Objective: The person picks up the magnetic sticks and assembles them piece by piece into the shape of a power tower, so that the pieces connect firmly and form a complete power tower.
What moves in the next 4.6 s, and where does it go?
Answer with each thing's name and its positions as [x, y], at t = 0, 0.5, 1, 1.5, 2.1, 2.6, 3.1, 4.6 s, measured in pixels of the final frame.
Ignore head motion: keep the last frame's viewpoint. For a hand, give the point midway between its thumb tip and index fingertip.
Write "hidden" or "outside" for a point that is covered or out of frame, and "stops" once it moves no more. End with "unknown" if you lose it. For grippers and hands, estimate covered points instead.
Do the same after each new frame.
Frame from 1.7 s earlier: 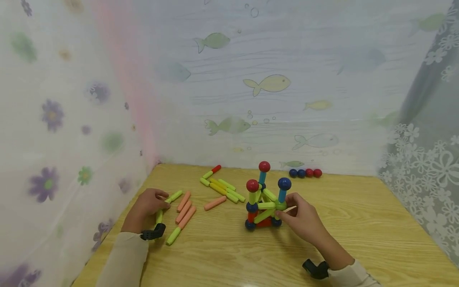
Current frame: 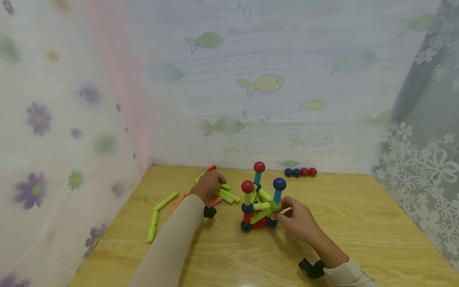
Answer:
long lime green magnetic stick: [224, 186] [219, 188] [215, 168] [247, 202] [258, 197] [258, 194] [248, 192] [256, 194]
left hand: [219, 184] [216, 186] [217, 168] [245, 204] [257, 199] [255, 202] [255, 212] [220, 194]
right hand: [272, 209] [270, 209] [267, 212] [267, 213] [268, 201] [265, 203] [262, 209] [271, 211]

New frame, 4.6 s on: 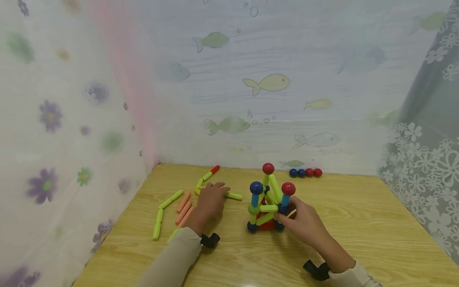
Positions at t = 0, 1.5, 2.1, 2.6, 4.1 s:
long lime green magnetic stick: [233, 196] [254, 208] [267, 206] [270, 203] [265, 198]
left hand: [224, 194] [252, 208] [264, 202] [263, 202] [199, 205]

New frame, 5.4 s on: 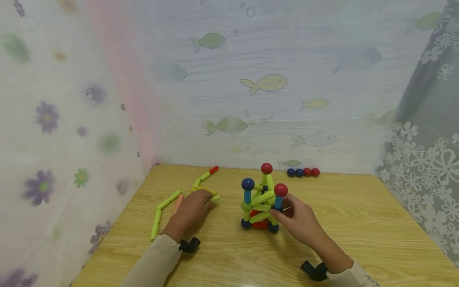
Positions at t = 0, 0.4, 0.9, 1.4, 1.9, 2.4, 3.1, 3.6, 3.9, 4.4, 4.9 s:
short lime green magnetic stick: [214, 199] [255, 169] [265, 183] [266, 188] [264, 187] [254, 182] [250, 178] [250, 178] [251, 178] [251, 178] hidden
short lime green magnetic stick: [171, 238] [171, 238] [171, 238] [171, 238] [171, 238] [171, 238] [171, 238] [168, 240] [165, 231] [231, 176] [254, 180]
left hand: [214, 198] [251, 173] [264, 185] [264, 188] [251, 202] [255, 202] [199, 215] [175, 230] [176, 219] [229, 175] [254, 179]
right hand: [270, 207] [270, 206] [270, 205] [271, 207] [271, 210] [269, 218] [271, 208] [269, 211] stops

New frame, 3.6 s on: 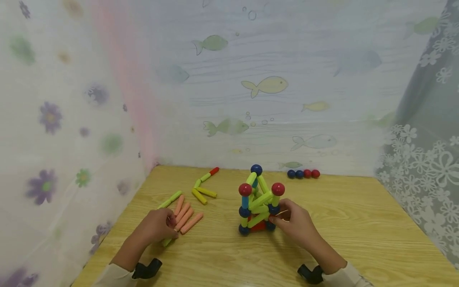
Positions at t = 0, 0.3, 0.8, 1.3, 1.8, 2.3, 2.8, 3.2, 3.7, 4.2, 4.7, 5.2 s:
short lime green magnetic stick: [251, 179] [252, 179] [252, 179] hidden hidden hidden [253, 179] [258, 177] [265, 178] stops
short lime green magnetic stick: [169, 240] [166, 231] [232, 177] [256, 181] [258, 180] [263, 189] [262, 190] stops
left hand: [175, 231] [177, 219] [230, 176] [254, 180] [256, 181] [259, 191] [250, 189] [248, 182] [250, 178] [216, 181] [158, 211] [162, 214]

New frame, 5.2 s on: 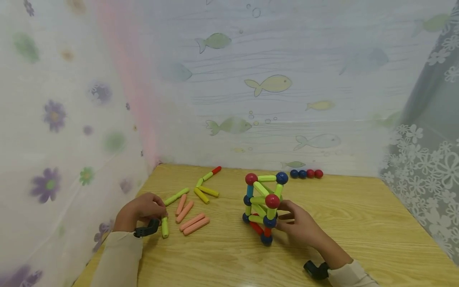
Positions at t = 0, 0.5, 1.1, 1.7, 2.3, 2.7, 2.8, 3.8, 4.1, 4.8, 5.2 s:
short lime green magnetic stick: [261, 190] [261, 190] [258, 190] hidden hidden hidden hidden [258, 180] stops
short lime green magnetic stick: [163, 213] [183, 201] [224, 179] [266, 193] [271, 193] [271, 193] [271, 193] [270, 192] [265, 191] stops
short lime green magnetic stick: [165, 228] [175, 222] stops
left hand: [164, 213] [162, 208] [226, 180] [265, 193] [268, 193] [266, 195] [265, 196] [261, 193] [252, 187] [185, 194] [176, 212]

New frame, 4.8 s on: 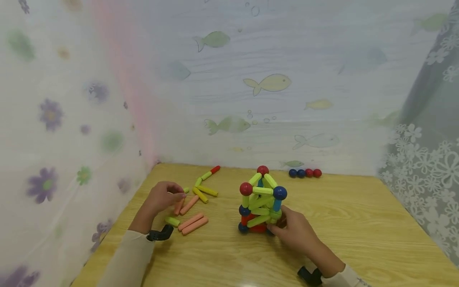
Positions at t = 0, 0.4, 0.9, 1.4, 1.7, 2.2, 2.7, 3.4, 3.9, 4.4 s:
short lime green magnetic stick: [173, 222] [173, 222] [180, 218] [239, 174] [250, 177] stops
left hand: [183, 194] [174, 212] [180, 213] [236, 178] [247, 179] [251, 184] stops
right hand: [267, 221] [266, 220] [267, 221] [266, 221] [266, 221] [277, 215] [289, 179] [286, 179] stops

